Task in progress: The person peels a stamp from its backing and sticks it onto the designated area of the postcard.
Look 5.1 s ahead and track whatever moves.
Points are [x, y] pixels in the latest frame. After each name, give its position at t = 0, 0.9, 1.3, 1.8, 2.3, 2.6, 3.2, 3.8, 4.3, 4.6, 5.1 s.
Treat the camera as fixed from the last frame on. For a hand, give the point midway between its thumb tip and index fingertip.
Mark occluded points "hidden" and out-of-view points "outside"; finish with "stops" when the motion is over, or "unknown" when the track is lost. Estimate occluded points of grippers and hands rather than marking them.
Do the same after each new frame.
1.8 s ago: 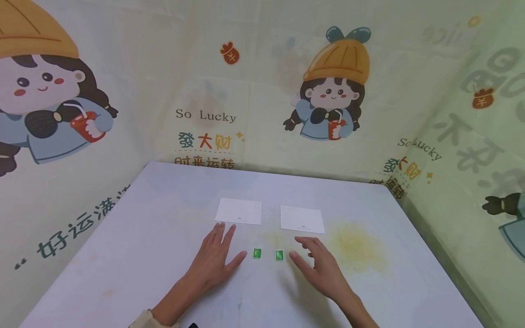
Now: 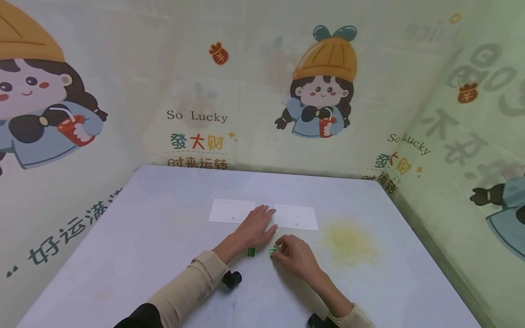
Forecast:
left hand: [275, 221] [276, 220] [274, 222] [274, 221] [274, 220] [275, 219] [270, 226] [264, 243] [261, 251] [261, 260] [267, 260]

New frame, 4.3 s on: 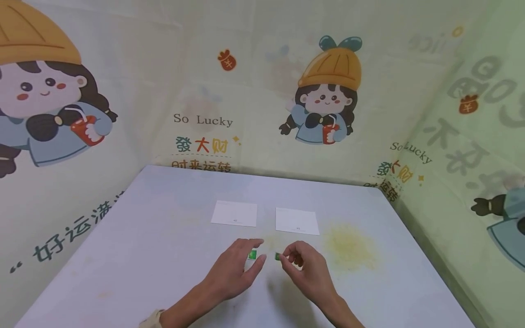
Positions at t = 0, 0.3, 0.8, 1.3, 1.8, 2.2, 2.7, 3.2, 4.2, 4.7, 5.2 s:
green postage stamp: [278, 257] [276, 254] [273, 256] [271, 255] [273, 255] [270, 255] [267, 259] [266, 262] [263, 260] [257, 257] [259, 256]
small white backing paper scrap: hidden hidden hidden hidden hidden hidden hidden hidden [275, 255] [278, 258] [267, 280]
left hand: [264, 252] [264, 261] [270, 261] [270, 259] [267, 262] [264, 262] [261, 265] [261, 269] [256, 266] [251, 262] [252, 260]
right hand: [282, 263] [280, 261] [278, 262] [275, 266] [271, 270] [269, 269] [268, 268] [267, 271] [281, 263] stops

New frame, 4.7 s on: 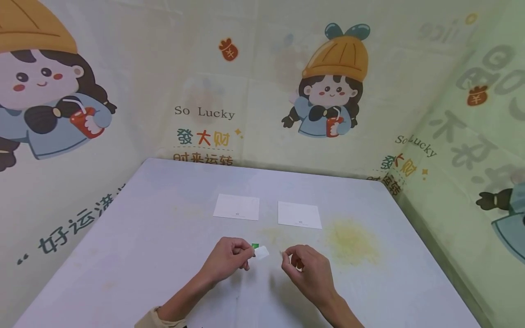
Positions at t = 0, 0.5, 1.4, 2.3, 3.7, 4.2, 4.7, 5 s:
green postage stamp: [261, 252] [262, 251] [266, 263] [268, 262] [299, 237] [302, 233] [305, 227] [310, 223]
small white backing paper scrap: [281, 253] [270, 274] stops
left hand: [254, 257] [256, 255] [262, 266] [262, 268] [271, 234] [274, 231] [279, 227] [280, 225]
right hand: [286, 261] [284, 261] [266, 275] [271, 273] [303, 241] [307, 235] [311, 230] [314, 226]

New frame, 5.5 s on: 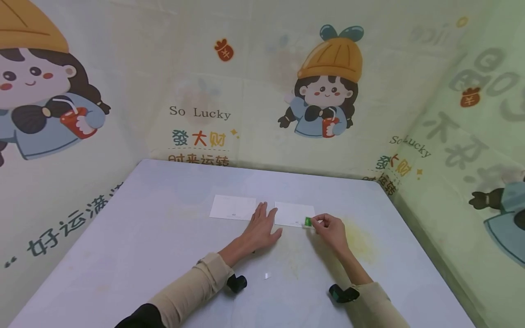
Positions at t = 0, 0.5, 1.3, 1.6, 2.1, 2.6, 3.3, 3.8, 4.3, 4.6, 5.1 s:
green postage stamp: [308, 221] [308, 217] [311, 211] stops
right hand: [313, 223] [314, 219] [317, 212] [317, 211] [316, 210] [316, 211] [315, 211] [316, 210] [310, 211] [306, 213] [304, 215]

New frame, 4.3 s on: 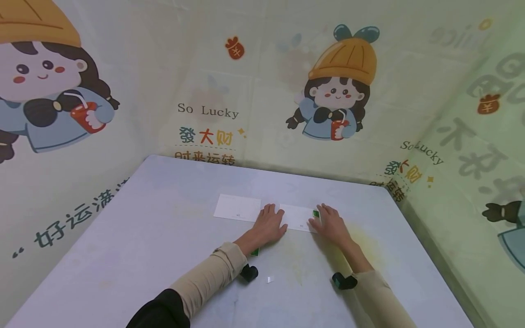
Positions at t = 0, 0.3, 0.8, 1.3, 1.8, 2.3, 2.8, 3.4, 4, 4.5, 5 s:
left hand: [285, 221] [284, 221] [284, 221] [284, 221] [285, 221] [284, 221] [284, 221] [284, 218] [282, 219] [266, 221] [247, 219]
right hand: [315, 215] [312, 216] [309, 219] [310, 219] [311, 220] [313, 221] [314, 221] [318, 212] [316, 215] [304, 219] [289, 220]

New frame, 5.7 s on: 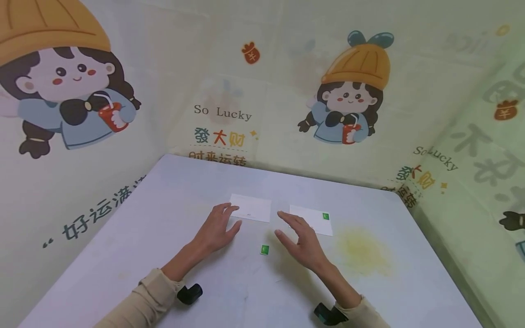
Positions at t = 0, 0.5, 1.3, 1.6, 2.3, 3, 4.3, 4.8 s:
green postage stamp: [265, 250] [265, 250] [265, 250] [265, 250] [265, 250] [267, 250] [271, 242] [275, 245]
left hand: [237, 218] [232, 217] [232, 212] [231, 211] [230, 214] [231, 213] [262, 242] [270, 248]
right hand: [277, 225] [271, 239] [270, 248] [269, 250] [269, 251] [270, 250] [276, 249] [280, 250]

